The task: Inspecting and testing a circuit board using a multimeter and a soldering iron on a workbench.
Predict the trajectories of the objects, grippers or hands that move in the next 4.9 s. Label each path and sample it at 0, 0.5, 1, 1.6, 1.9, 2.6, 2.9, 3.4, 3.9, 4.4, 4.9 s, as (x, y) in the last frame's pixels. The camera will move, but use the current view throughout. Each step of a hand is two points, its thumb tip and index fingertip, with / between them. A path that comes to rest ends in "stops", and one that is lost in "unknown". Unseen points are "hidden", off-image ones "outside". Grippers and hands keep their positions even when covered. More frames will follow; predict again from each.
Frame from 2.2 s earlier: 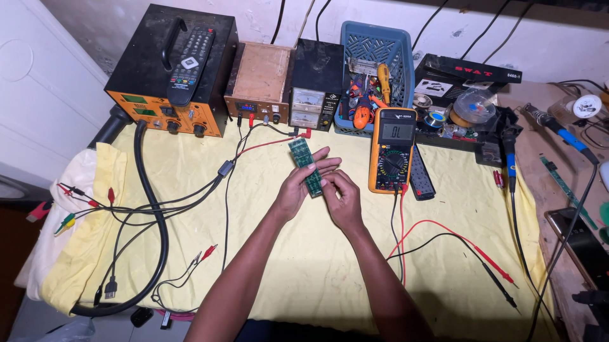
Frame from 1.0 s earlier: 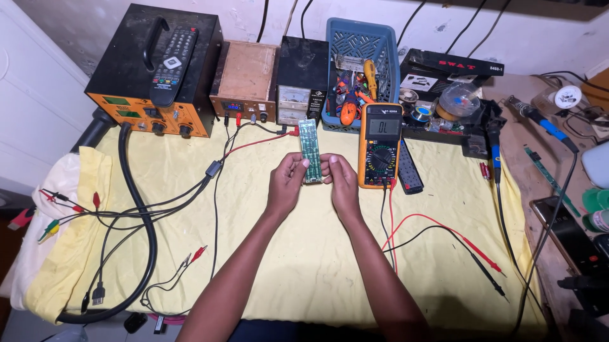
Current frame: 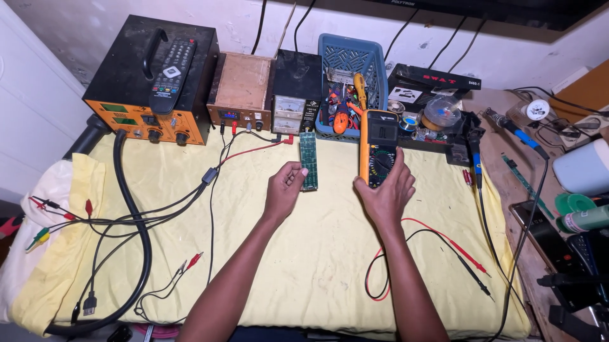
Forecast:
orange digital multimeter with test leads: (380, 149) (432, 168) stops
blue-handled soldering iron: (516, 131) (516, 131) (516, 131) (528, 137) (536, 138) (375, 215) (362, 216) stops
right hand: (360, 184)/(402, 150) (412, 195)/(451, 167) (409, 189)/(441, 172) (523, 131)/(528, 128) (540, 127)/(531, 132) (372, 213)/(372, 201) (357, 209)/(359, 206) stops

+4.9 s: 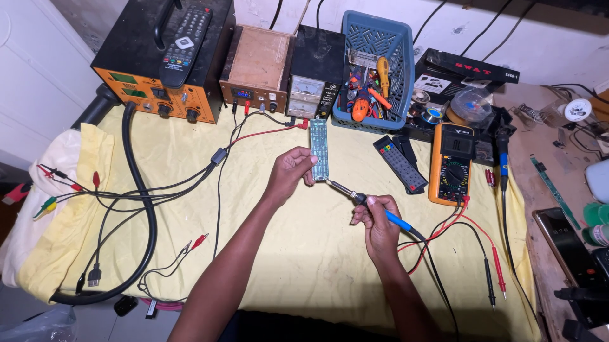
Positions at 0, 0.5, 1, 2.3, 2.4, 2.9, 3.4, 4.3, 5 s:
green circuit board: (320, 150) (320, 149) (319, 149) (319, 149) (320, 149) (320, 162) (316, 164) stops
blue-handled soldering iron: (377, 208) (377, 208) (377, 209) (377, 209) (377, 209) (383, 210) (385, 209) (386, 209) (392, 199)
left hand: (316, 159)/(317, 158) (315, 159)/(317, 158) (316, 158)/(317, 157) (316, 159)/(318, 157) (316, 159)/(318, 157) (316, 169)/(317, 164) (312, 171)/(317, 167) (308, 173)/(313, 159) (324, 174)/(311, 151)
right hand: (370, 197)/(370, 201) (369, 197)/(369, 199) (369, 198)/(369, 198) (370, 198)/(370, 200) (370, 198)/(370, 200) (378, 197)/(376, 197) (379, 196)/(376, 195) (380, 196)/(379, 193) (384, 196)/(391, 184)

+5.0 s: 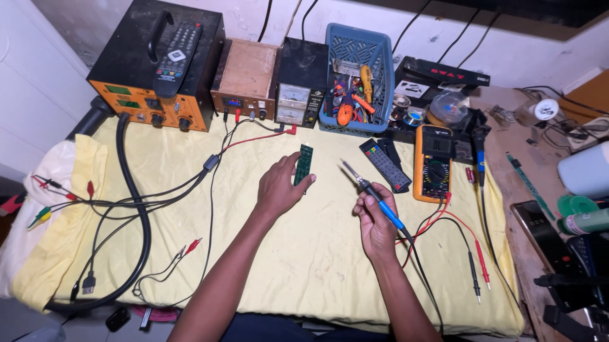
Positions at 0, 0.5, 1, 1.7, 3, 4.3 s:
blue-handled soldering iron: (377, 198) (541, 146) (543, 128) (525, 130) stops
small plastic bag of components: hidden hidden hidden hidden (347, 53) (323, 194)
left hand: (312, 177)/(299, 156) (311, 171)/(297, 153) (309, 169)/(298, 153) (304, 169)/(298, 153) (306, 171)/(302, 154) (301, 168)/(298, 148)
right hand: (370, 196)/(376, 185) (550, 139)/(546, 142) (547, 117)/(544, 126) (455, 99)/(452, 93) (359, 54)/(353, 60) (330, 191)/(328, 185)

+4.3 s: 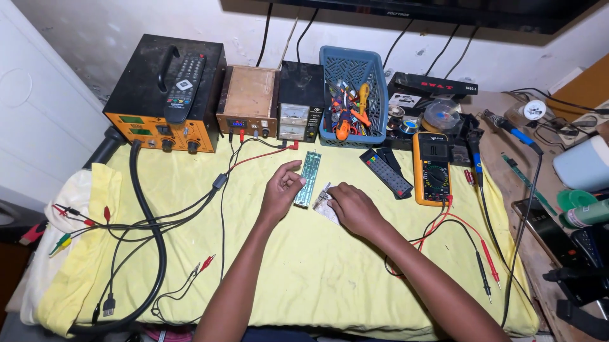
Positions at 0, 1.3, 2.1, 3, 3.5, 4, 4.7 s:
green circuit board: (307, 180) (319, 186) (326, 191) (331, 190) stops
small plastic bag of components: (327, 203) (334, 204) (338, 209) (337, 209) (344, 209) stops
left hand: (305, 179)/(300, 161) (316, 188)/(314, 173) (324, 192)/(322, 182) (325, 196)/(326, 184) (326, 198)/(325, 183) (327, 198)/(325, 183) (332, 202)/(330, 186)
right hand: (334, 199)/(331, 194) (332, 204)/(335, 196) (331, 204)/(333, 199) (334, 205)/(335, 198) (347, 220)/(352, 203) (346, 212)/(347, 203) (342, 209)/(345, 206)

